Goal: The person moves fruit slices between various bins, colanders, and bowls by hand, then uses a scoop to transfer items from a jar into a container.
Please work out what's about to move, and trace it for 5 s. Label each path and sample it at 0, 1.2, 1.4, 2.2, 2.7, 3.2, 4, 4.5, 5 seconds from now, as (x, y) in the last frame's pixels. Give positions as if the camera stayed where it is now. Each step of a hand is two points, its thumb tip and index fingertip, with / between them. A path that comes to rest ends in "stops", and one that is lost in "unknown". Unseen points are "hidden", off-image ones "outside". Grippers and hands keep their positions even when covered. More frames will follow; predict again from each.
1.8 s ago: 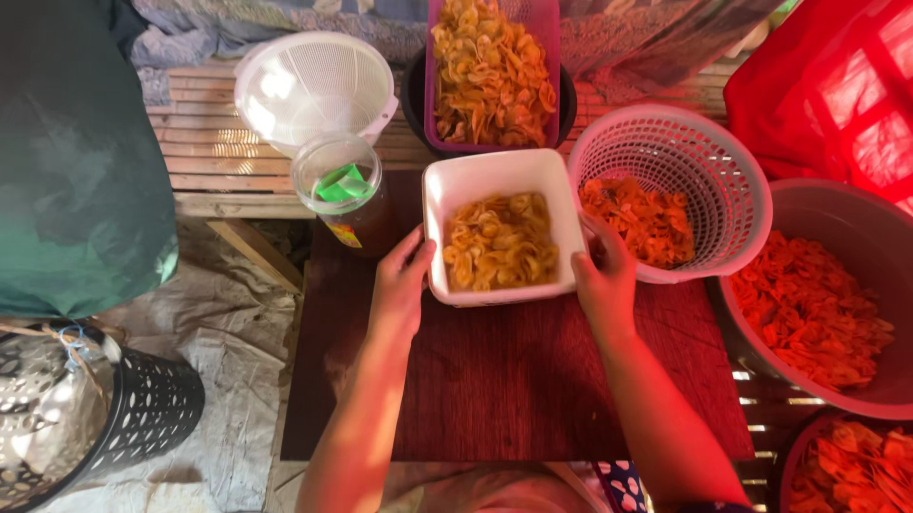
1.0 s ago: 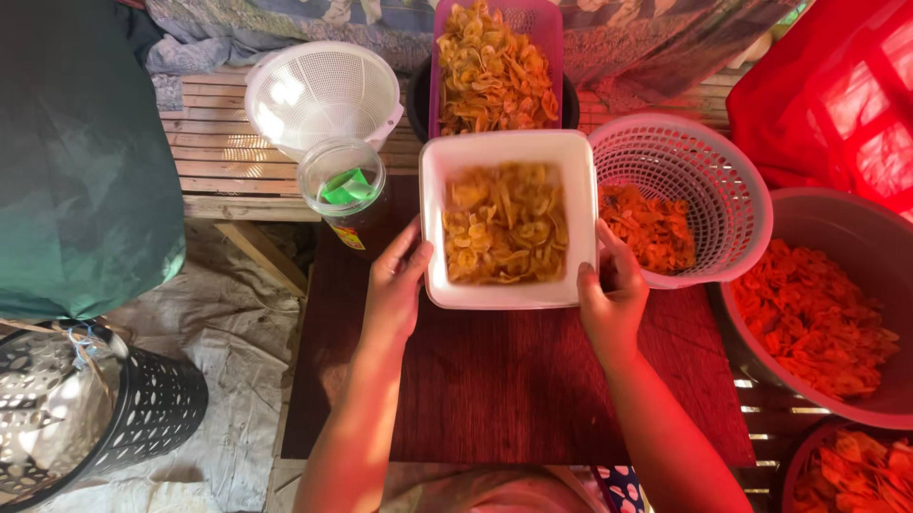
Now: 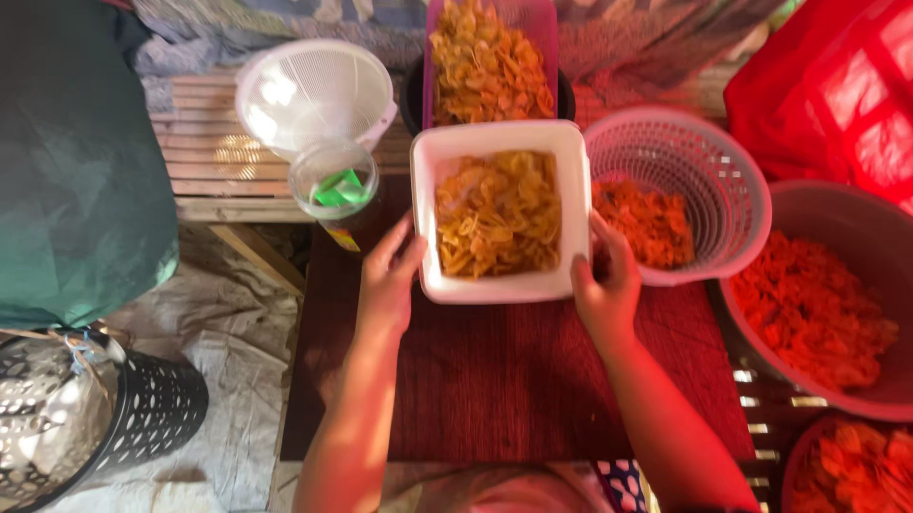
left hand: (423, 234)/(419, 208) (425, 237)/(427, 215) (422, 232)/(423, 210) (422, 242)/(422, 220) (425, 250)/(423, 227) (426, 251)/(425, 227) (423, 230)/(424, 212) stops

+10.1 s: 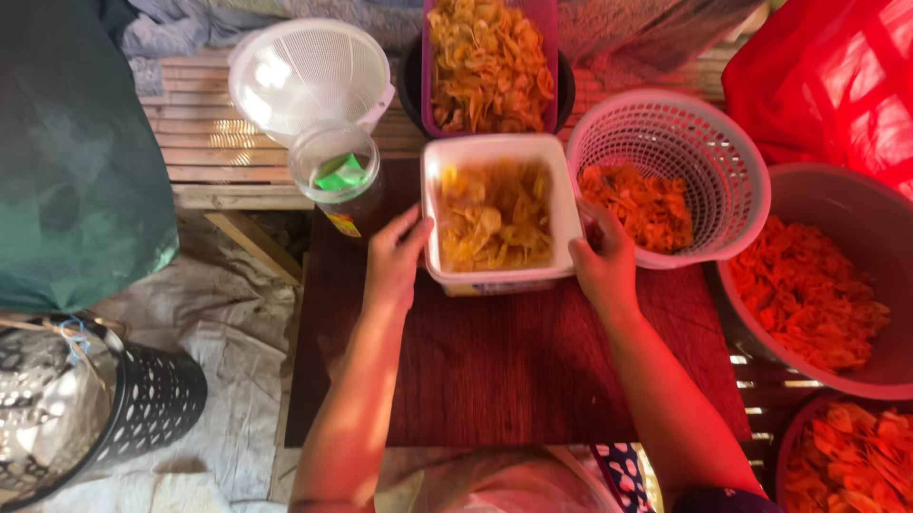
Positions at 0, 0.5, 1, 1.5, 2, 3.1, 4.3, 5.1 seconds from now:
right hand: (578, 247)/(582, 207) (577, 245)/(584, 206) (584, 231)/(589, 193) (579, 236)/(587, 197) (580, 233)/(587, 195) (577, 248)/(585, 210) (583, 244)/(587, 205) (591, 229)/(602, 187)

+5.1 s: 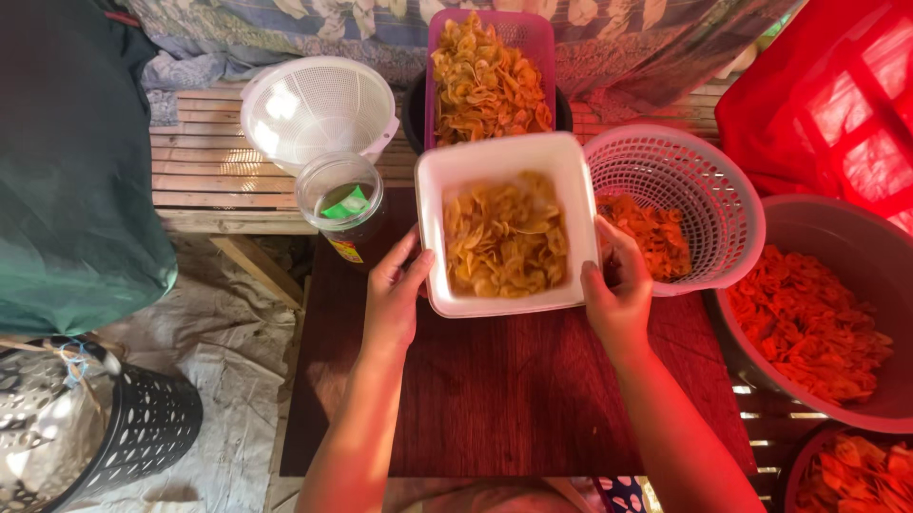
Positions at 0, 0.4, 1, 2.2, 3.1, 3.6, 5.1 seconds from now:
white square tub of fruit slices: (506, 227) (499, 243) (495, 231) (489, 228) (487, 236) stops
left hand: (430, 249)/(426, 222) (427, 260)/(426, 237) (421, 253)/(420, 229) (418, 250)/(415, 227) (415, 251)/(410, 225) (417, 251)/(411, 226) (412, 261)/(412, 241)
right hand: (586, 258)/(596, 218) (577, 258)/(580, 221) (574, 274)/(582, 237) (568, 269)/(576, 231) (564, 263)/(570, 227) (563, 272)/(568, 232) (559, 258)/(560, 216)

